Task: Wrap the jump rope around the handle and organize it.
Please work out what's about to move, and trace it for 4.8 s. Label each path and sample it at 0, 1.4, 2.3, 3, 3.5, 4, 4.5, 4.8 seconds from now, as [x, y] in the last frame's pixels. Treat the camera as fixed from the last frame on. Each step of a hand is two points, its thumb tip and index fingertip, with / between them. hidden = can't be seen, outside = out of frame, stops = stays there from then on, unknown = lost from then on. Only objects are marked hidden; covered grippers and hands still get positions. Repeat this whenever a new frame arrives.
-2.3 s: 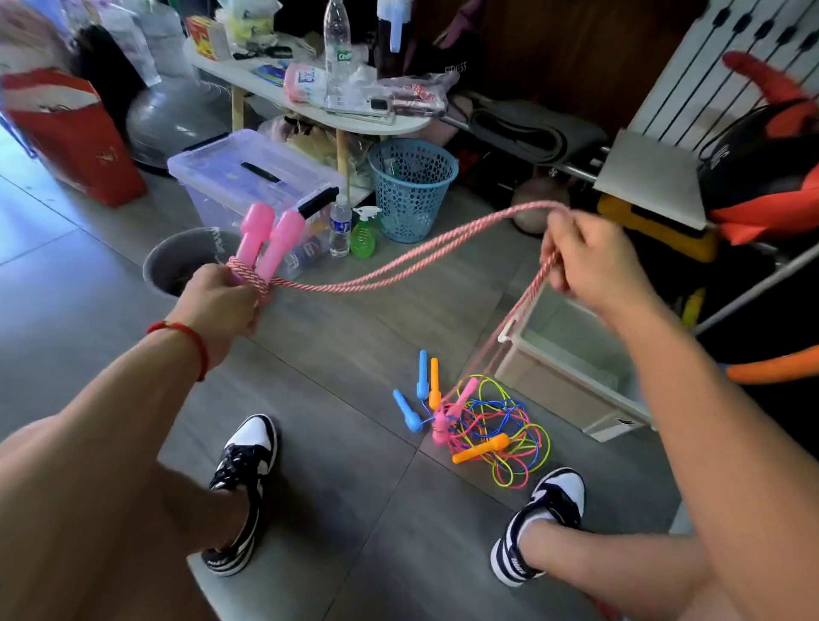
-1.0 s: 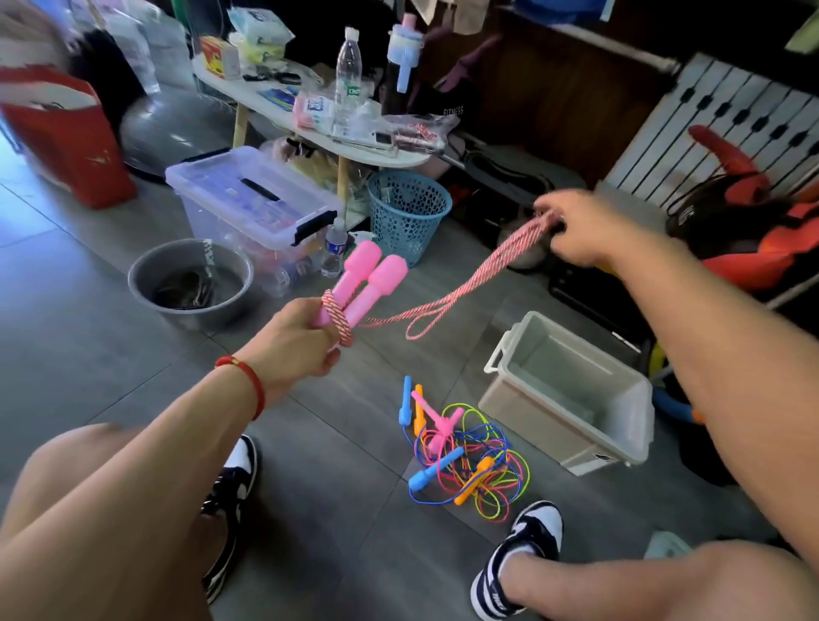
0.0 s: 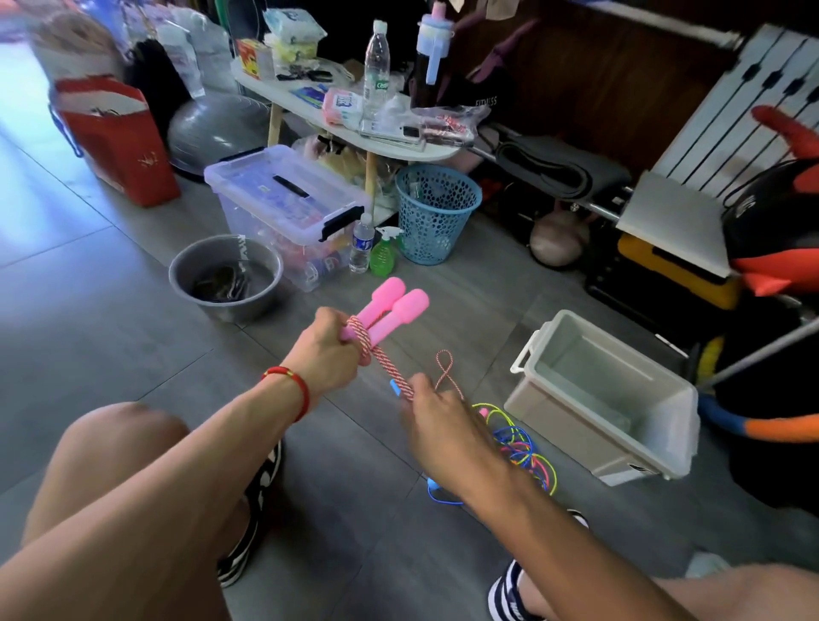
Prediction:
pink jump rope with striped cord: [374, 325] [430, 373] [489, 343] [426, 339] [428, 389] [480, 468] [439, 332] [415, 336]
left hand: [353, 345]/[351, 334] [391, 394]/[425, 336] [438, 392]/[462, 340] [427, 355]/[424, 358] [422, 408]/[412, 388] [472, 489]/[467, 454] [443, 366]/[434, 354] [418, 354]/[406, 341]
right hand: [410, 398]/[413, 397] [446, 426]/[441, 451] [467, 345]/[455, 384] [450, 375]/[452, 395] [446, 397]/[449, 381] [478, 425]/[483, 422] [463, 366]/[444, 371] [436, 386]/[437, 425]

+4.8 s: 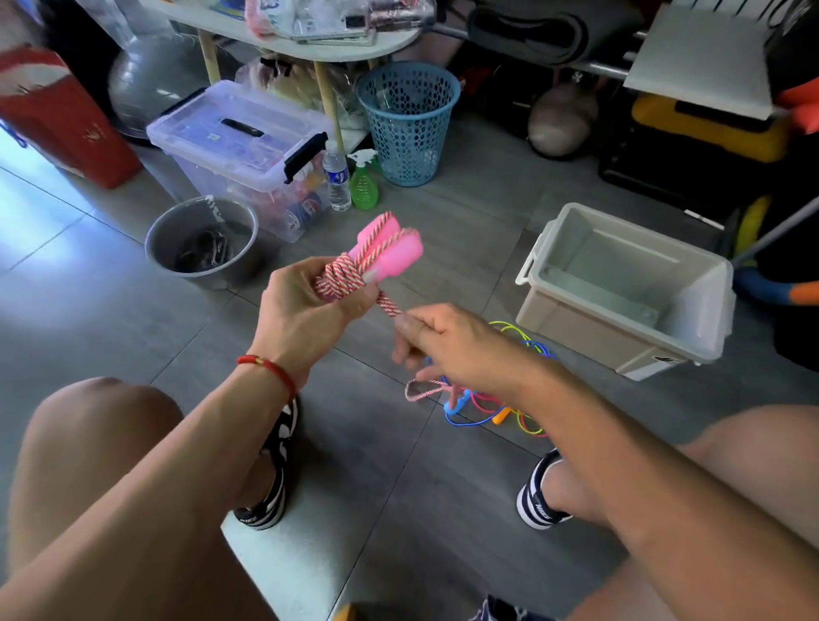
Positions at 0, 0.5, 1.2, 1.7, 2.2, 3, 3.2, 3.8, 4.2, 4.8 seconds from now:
pink jump rope with striped cord: [365, 266] [363, 334] [445, 444] [461, 469] [386, 350] [434, 368] [415, 387] [395, 335] [419, 334] [398, 331]
left hand: [374, 286]/[359, 274] [367, 355]/[354, 324] [429, 462]/[429, 433] [451, 514]/[459, 447] [392, 377]/[391, 351] [433, 382]/[421, 350] [422, 397]/[439, 390] [401, 352]/[395, 338] [412, 352]/[405, 307] [407, 364]/[390, 347]
right hand: [396, 317]/[405, 359] [411, 380]/[411, 379] [447, 404]/[450, 411] [458, 422]/[459, 425] [417, 390]/[416, 425] [428, 354]/[442, 399] [420, 380]/[417, 410] [427, 354]/[421, 383] [411, 327]/[426, 388] [404, 336]/[420, 390]

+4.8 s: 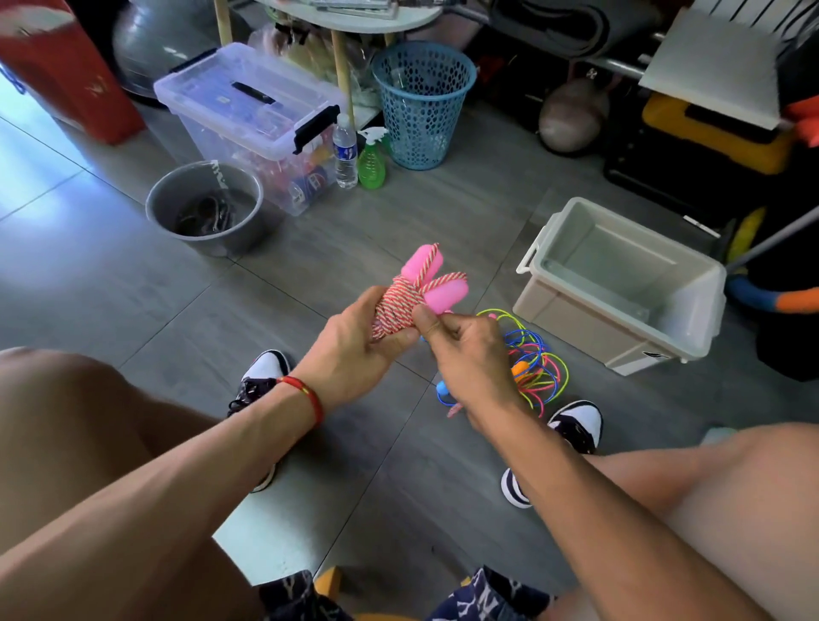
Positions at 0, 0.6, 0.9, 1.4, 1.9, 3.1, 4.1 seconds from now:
pink jump rope with striped cord: [409, 297] [432, 294] [413, 300] [396, 278] [454, 297] [425, 361] [443, 372]
left hand: [416, 330]/[399, 314] [426, 337]/[418, 285] [410, 318]/[411, 321] [390, 298]/[377, 279] [441, 348]/[436, 295] [413, 377]/[402, 342] [436, 422]/[428, 389]
right hand: [415, 303]/[428, 355] [419, 290]/[433, 340] [416, 305]/[423, 351] [434, 312]/[412, 337] [446, 280]/[450, 337] [440, 367]/[460, 369] [442, 394]/[433, 370]

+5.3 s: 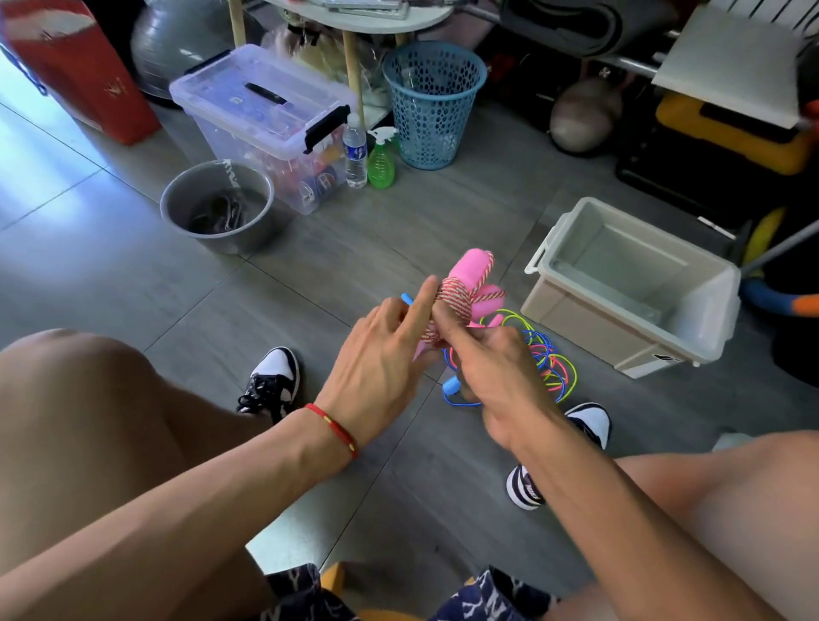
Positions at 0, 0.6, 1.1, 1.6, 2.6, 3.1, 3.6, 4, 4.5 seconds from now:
pink jump rope with striped cord: [454, 300] [429, 299] [424, 316] [430, 335] [400, 345] [399, 347] [393, 353] [400, 349] [408, 364]
left hand: [436, 345]/[429, 277] [416, 327]/[418, 330] [417, 335]/[395, 306] [432, 321]/[429, 309] [421, 313]/[437, 305] [417, 326]/[424, 273] [419, 328]/[433, 281] [414, 332]/[420, 320] [424, 338]/[429, 327]
right hand: [439, 301]/[434, 350] [424, 314]/[427, 358] [421, 343]/[437, 357] [442, 315]/[437, 317] [438, 316]/[431, 313] [421, 324]/[425, 323] [422, 333]/[430, 334] [426, 340]/[430, 335] [435, 333]/[446, 335]

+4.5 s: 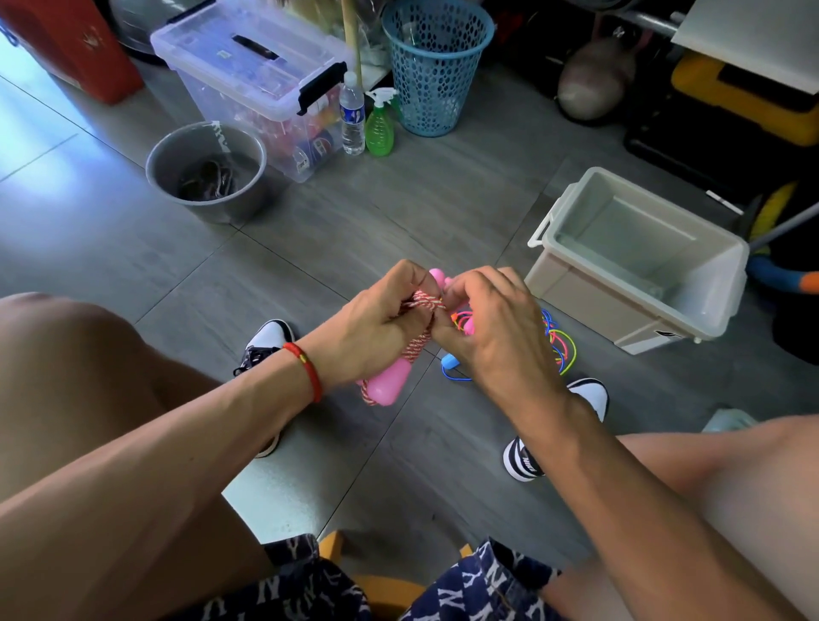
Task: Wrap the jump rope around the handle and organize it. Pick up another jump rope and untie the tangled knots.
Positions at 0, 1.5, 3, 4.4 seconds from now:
pink jump rope with striped cord: [409, 335] [401, 327] [522, 271] [594, 514]
left hand: [426, 308]/[432, 297] [421, 318]/[420, 272] [555, 317]/[548, 268] [672, 405]/[662, 381]
right hand: [439, 303]/[450, 305] [424, 299]/[439, 305] [576, 259]/[586, 254] [612, 522]/[594, 526]

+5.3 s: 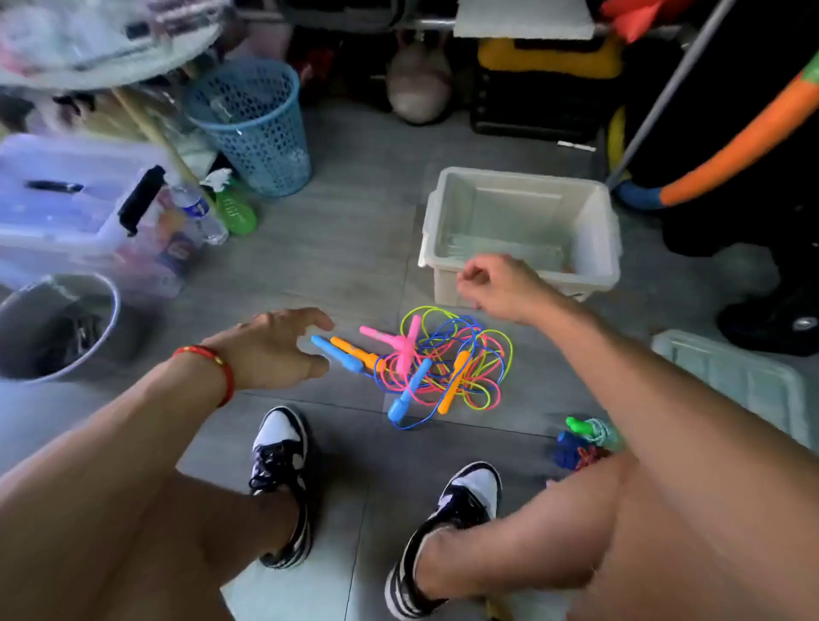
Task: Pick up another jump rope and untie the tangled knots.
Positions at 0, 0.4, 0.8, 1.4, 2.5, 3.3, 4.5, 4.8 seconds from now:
yellow jump rope with orange handles: [454, 365] [453, 370] [453, 364] [378, 323] [251, 285] [298, 318] [247, 309] [263, 292]
blue jump rope: [412, 382] [412, 382] [412, 382] [373, 398] [315, 486] stops
pink jump rope with plain pink cord: [412, 352] [412, 352] [412, 352] [378, 375] outside stops
left hand: [331, 361]/[337, 324] [320, 337]/[328, 301] [328, 335]/[336, 312] [368, 326]/[365, 320] [111, 268]/[136, 287] [243, 281]/[252, 317] [151, 255]/[176, 291] [132, 287]/[150, 299]
right hand: [461, 284]/[463, 292] [449, 405]/[460, 405] [439, 393]/[437, 396] [381, 347]/[393, 334] [376, 337]/[404, 348] [260, 277]/[304, 305] [386, 361]/[414, 374] [438, 303]/[446, 322]

